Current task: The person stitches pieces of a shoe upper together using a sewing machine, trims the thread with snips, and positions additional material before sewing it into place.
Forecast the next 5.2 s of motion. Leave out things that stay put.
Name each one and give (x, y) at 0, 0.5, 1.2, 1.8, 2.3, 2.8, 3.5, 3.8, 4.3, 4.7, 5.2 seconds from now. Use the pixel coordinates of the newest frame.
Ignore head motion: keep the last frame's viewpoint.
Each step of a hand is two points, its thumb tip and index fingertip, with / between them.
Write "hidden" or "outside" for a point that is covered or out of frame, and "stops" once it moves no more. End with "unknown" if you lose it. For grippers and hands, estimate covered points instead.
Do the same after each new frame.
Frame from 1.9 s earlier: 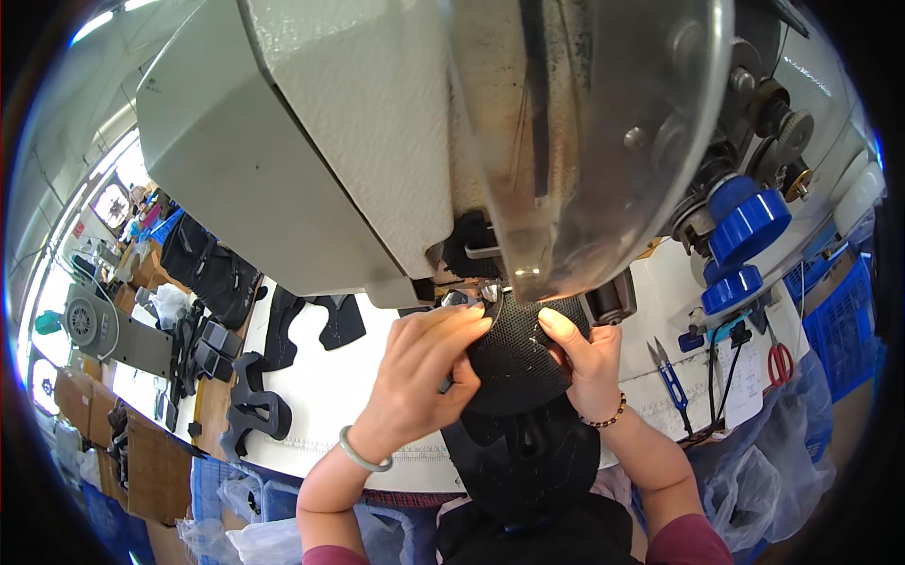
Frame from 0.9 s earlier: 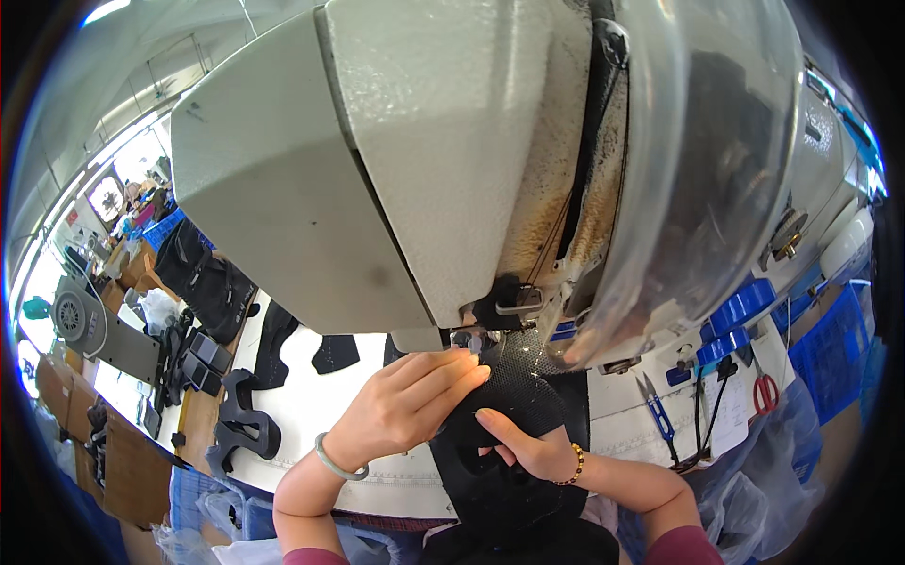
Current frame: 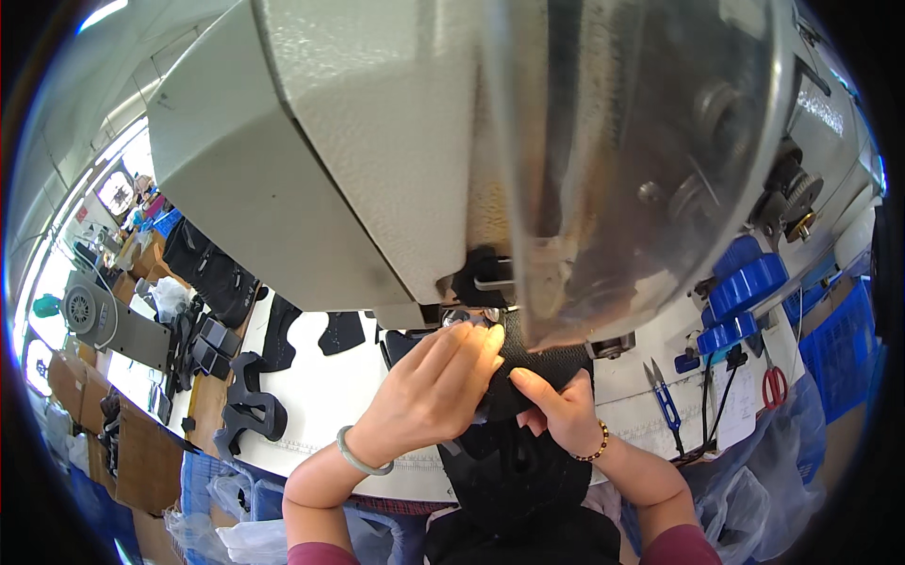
black mesh shoe upper: (516, 379) (467, 389) (477, 380) (481, 403) (500, 396) (531, 387) (506, 370) (505, 365) (510, 357) (510, 350) (520, 349)
left hand: (470, 379)/(488, 336) (434, 367)/(471, 343) (446, 366)/(480, 337) (464, 374)/(487, 336) (480, 366)/(492, 334) (503, 363)/(497, 338) (465, 375)/(492, 358) (471, 392)/(497, 372) (465, 395)/(495, 376) (479, 389)/(504, 371) (472, 364)/(502, 351)
right hand: (517, 377)/(510, 389) (489, 380)/(485, 385) (497, 373)/(500, 410) (503, 381)/(488, 402) (522, 352)/(507, 359) (538, 334)/(530, 332) (571, 368)/(581, 391) (582, 374)/(590, 395) (575, 375)/(590, 399) (583, 364)/(587, 370) (578, 346)/(580, 330)

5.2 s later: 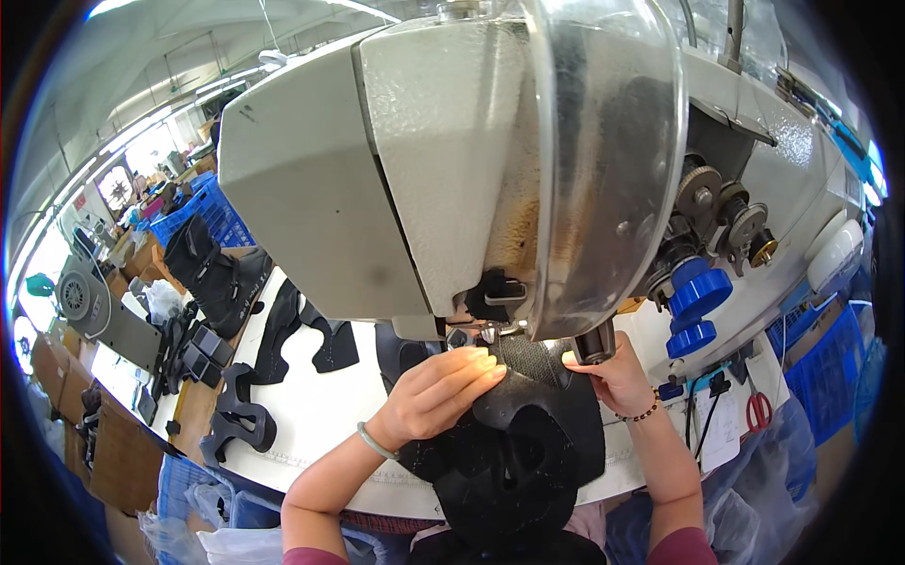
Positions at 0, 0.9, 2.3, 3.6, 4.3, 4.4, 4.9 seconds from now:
black mesh shoe upper: (512, 370) (514, 388) (501, 392) (504, 371) (497, 373) (499, 372) (514, 376)
left hand: (467, 382)/(496, 370) (492, 394)/(490, 370) (469, 381)/(478, 356) (486, 428)/(511, 401) (475, 416)/(501, 392) (477, 413)/(502, 390) (477, 390)/(501, 369)
right hand: (567, 369)/(568, 354) (570, 359)/(565, 339) (536, 378)/(532, 394) (568, 335)/(548, 345) (560, 343)/(558, 317) (563, 342)/(559, 313) (600, 320)/(563, 297)

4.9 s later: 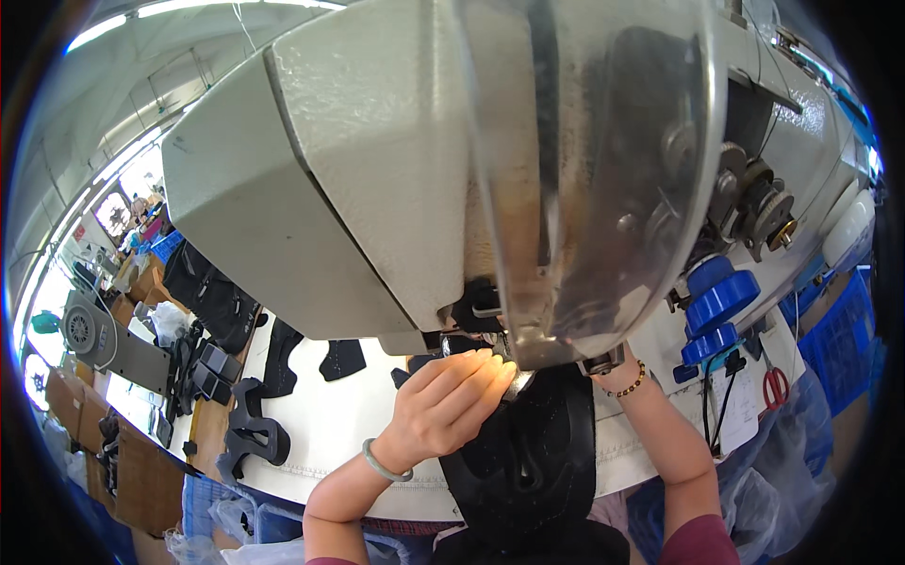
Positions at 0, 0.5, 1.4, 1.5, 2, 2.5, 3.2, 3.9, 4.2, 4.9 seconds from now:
black mesh shoe upper: (520, 373) (510, 363) (514, 378) (518, 378) (614, 381) (584, 371) (609, 372) (612, 344) (387, 367) (518, 471)
left hand: (481, 392)/(504, 369) (470, 386)/(497, 353) (495, 378)/(496, 361) (489, 381)/(496, 368) (483, 373)/(497, 360) (490, 360)/(478, 344) (489, 359)/(473, 336) (400, 284)/(401, 267) (358, 350)/(365, 339) (467, 489)/(464, 469)
right hand: (606, 307)/(566, 285) (579, 308)/(555, 287) (578, 341)/(570, 313) (578, 344)/(573, 318) (564, 378)/(549, 371) (551, 380)/(529, 395) (556, 369)/(535, 365) (561, 350)/(540, 375) (564, 370)/(539, 383) (558, 452)/(551, 446)

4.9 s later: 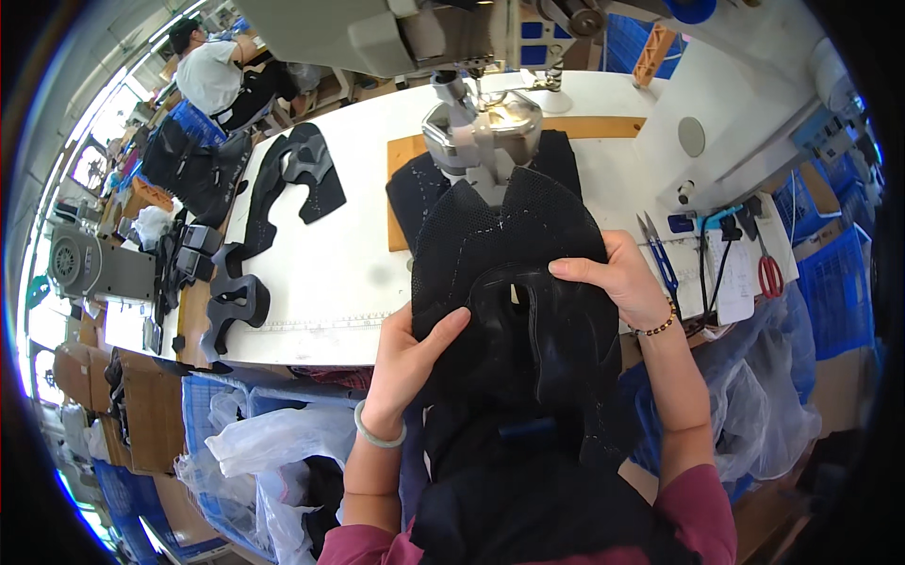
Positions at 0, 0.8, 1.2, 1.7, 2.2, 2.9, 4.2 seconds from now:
black mesh shoe upper: (512, 290) (522, 292) (515, 299) (514, 302) (520, 296) (264, 175) hidden
black mesh shoe upper: (424, 198) (424, 198) (424, 198) (424, 198) (424, 198) (424, 198) (501, 281)
black curved overlay piece: (287, 162) (287, 162) (287, 162) (287, 162) (287, 162) hidden (266, 160)
left hand: (455, 309)/(452, 289) (480, 291)/(481, 292) (483, 293)/(482, 291) (485, 291)/(483, 297) (481, 289)/(482, 290) (218, 158)/(215, 146) (327, 197)/(313, 178)
right hand: (556, 267)/(548, 263) (553, 249)/(556, 221) (548, 331)/(549, 310) (568, 305)/(581, 281) (600, 317)/(617, 307) (518, 325)/(501, 297) (492, 282)/(500, 229)

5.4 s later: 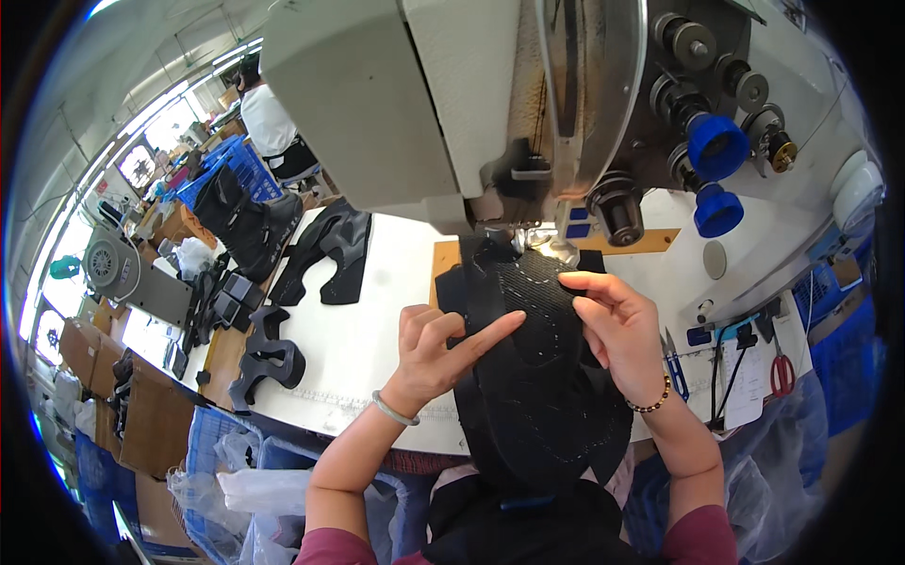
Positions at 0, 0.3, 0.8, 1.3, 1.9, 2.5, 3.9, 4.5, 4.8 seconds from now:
black mesh shoe upper: (544, 360) (559, 351) (559, 343) (563, 342) (564, 349) (568, 347) (554, 320) stops
black curved overlay piece: (498, 353) (526, 344) (527, 339) (532, 334) (531, 322) (543, 316) stops
left hand: (474, 341)/(511, 317) (502, 321)/(541, 300) (510, 310)/(542, 295) (502, 310)/(543, 288) (519, 362)/(539, 342) (511, 320)/(535, 304) (536, 331)/(528, 288) (511, 318)/(519, 279) (500, 308)/(512, 269)
right hand: (575, 304)/(560, 282) (577, 282)/(591, 270) (582, 286)/(591, 264) (602, 293)/(598, 269) (570, 308)/(566, 285) (591, 296)/(582, 279) (614, 282)/(607, 252) (597, 294)/(584, 280) (600, 310)/(574, 289)

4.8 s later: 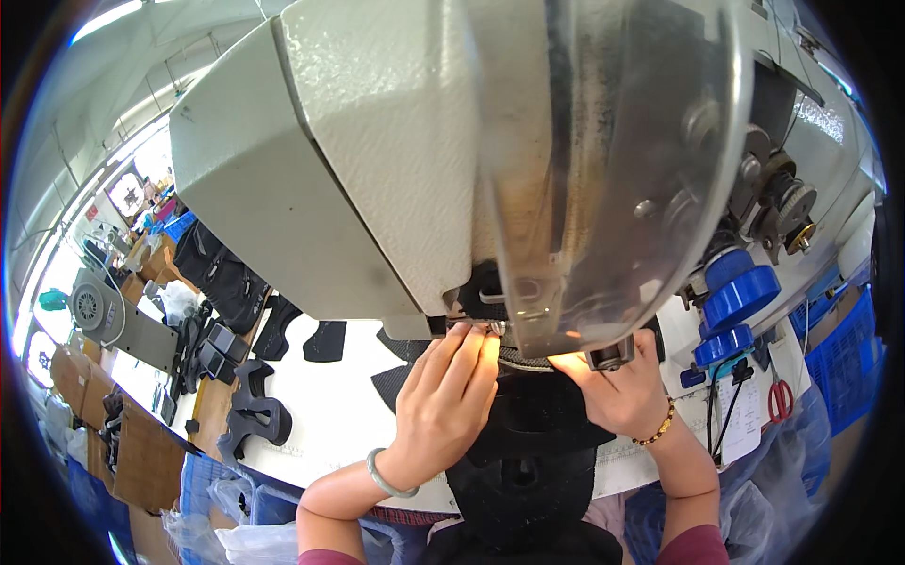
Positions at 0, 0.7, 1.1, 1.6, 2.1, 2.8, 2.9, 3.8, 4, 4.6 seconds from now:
black mesh shoe upper: (534, 388) (523, 367) (522, 370) (520, 366) (518, 358) (491, 356) (491, 353) (540, 363) (544, 370) (550, 380)
black curved overlay piece: (526, 393) (514, 393) (508, 392) (512, 397) (526, 378) (538, 373) (540, 374) (540, 374) (547, 378) (536, 381)
left hand: (481, 380)/(491, 343) (478, 352)/(481, 334) (469, 350)/(472, 333) (497, 429)/(492, 381) (485, 395)/(496, 348) (495, 387)/(514, 357) (495, 387)/(514, 357) (507, 379)/(519, 351) (499, 379)/(517, 350) (492, 374)/(514, 352)
right hand: (585, 375)/(557, 359) (570, 383)/(550, 367) (519, 419)/(541, 364) (558, 391)/(548, 352) (579, 367)/(542, 331) (592, 359)/(549, 338) (594, 358)/(553, 340) (576, 383)/(550, 356) (574, 390)/(574, 345) (557, 368)/(553, 340)

